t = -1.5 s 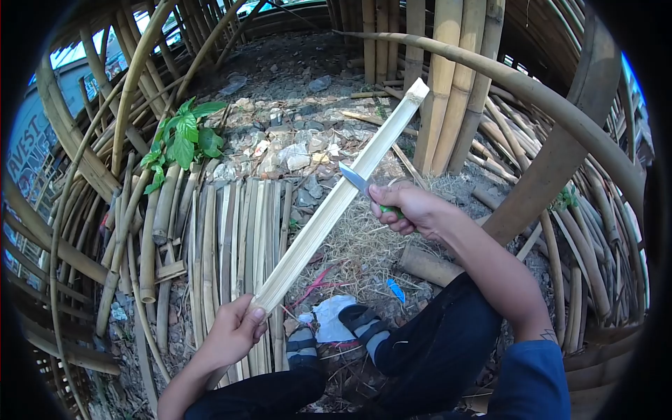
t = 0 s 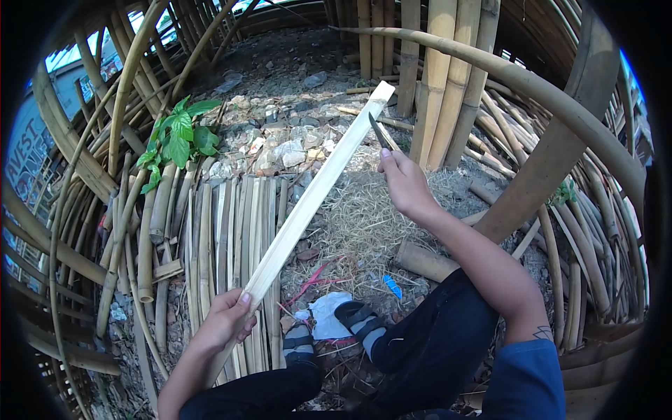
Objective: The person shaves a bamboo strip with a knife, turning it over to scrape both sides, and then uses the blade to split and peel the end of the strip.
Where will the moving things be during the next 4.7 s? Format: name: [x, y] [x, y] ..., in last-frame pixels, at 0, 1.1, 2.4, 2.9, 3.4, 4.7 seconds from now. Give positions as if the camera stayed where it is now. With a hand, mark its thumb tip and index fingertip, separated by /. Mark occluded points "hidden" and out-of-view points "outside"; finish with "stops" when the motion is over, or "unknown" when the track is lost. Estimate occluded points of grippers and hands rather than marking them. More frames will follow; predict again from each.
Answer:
long pale bamboo strip: [310, 205] [323, 212] [337, 218] [334, 218] [330, 239] [317, 242]
green-handled knife: [382, 140] [364, 159] [410, 128] [405, 136] [442, 145] [398, 164]
left hand: [249, 292]/[258, 307] [254, 305]/[250, 320] [261, 309]/[251, 324] [259, 309]/[254, 325] [255, 317]/[249, 333] [247, 313]/[238, 327]
right hand: [384, 150]/[387, 173] [368, 168]/[387, 178] [415, 133]/[414, 155] [412, 143]/[427, 155] [442, 151]/[453, 155] [406, 175]/[408, 171]

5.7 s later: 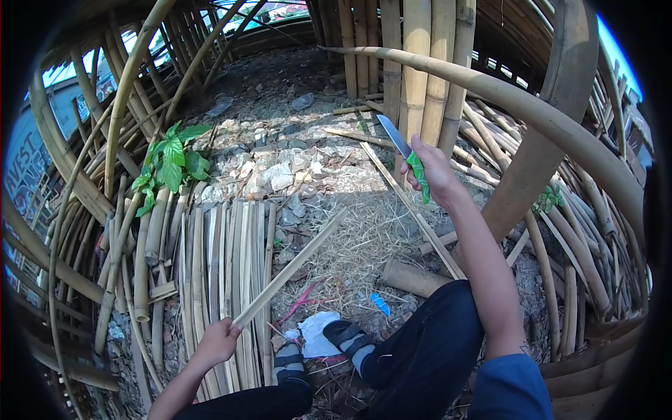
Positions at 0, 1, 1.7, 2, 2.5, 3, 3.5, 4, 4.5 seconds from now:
long pale bamboo strip: [281, 277] [286, 277] [280, 282] [280, 282] [280, 281] [278, 280] [284, 276] [274, 280] [273, 289]
green-handled knife: [407, 155] [424, 275] [426, 277] [426, 278] [425, 275] [437, 264] [433, 277] [429, 288] hidden
left hand: [240, 325]/[230, 334] [255, 313]/[246, 321] stops
right hand: [416, 133]/[400, 159] [429, 266]/[432, 269] [432, 271]/[433, 272] [431, 273]/[435, 278] [432, 270]/[436, 277] [447, 261]/[446, 270] [436, 272]/[438, 279] [440, 282]/[441, 288] [442, 277]/[444, 283]

